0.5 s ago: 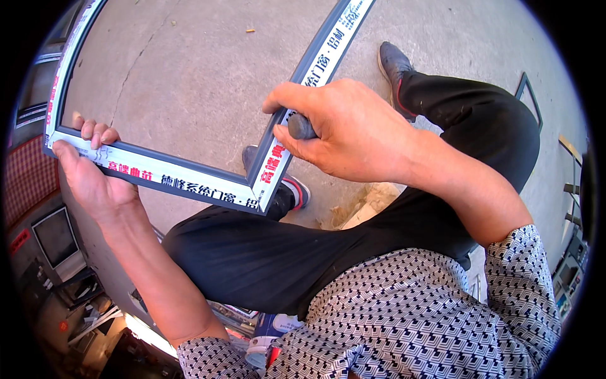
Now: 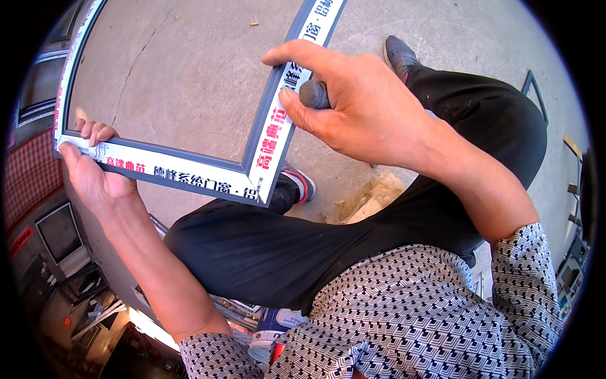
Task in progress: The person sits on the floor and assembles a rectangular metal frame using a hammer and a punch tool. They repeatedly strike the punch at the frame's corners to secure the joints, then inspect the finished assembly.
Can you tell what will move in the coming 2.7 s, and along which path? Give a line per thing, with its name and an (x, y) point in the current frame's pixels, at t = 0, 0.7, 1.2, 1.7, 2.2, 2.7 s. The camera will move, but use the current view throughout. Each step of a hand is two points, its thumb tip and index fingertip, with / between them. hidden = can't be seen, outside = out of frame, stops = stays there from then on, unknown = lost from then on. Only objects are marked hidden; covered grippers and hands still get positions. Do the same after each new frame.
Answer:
right hand: (295, 104)/(286, 72) (294, 101)/(280, 61) (294, 100)/(279, 59) (294, 100)/(279, 57) (295, 100)/(278, 54) (285, 104)/(276, 61)

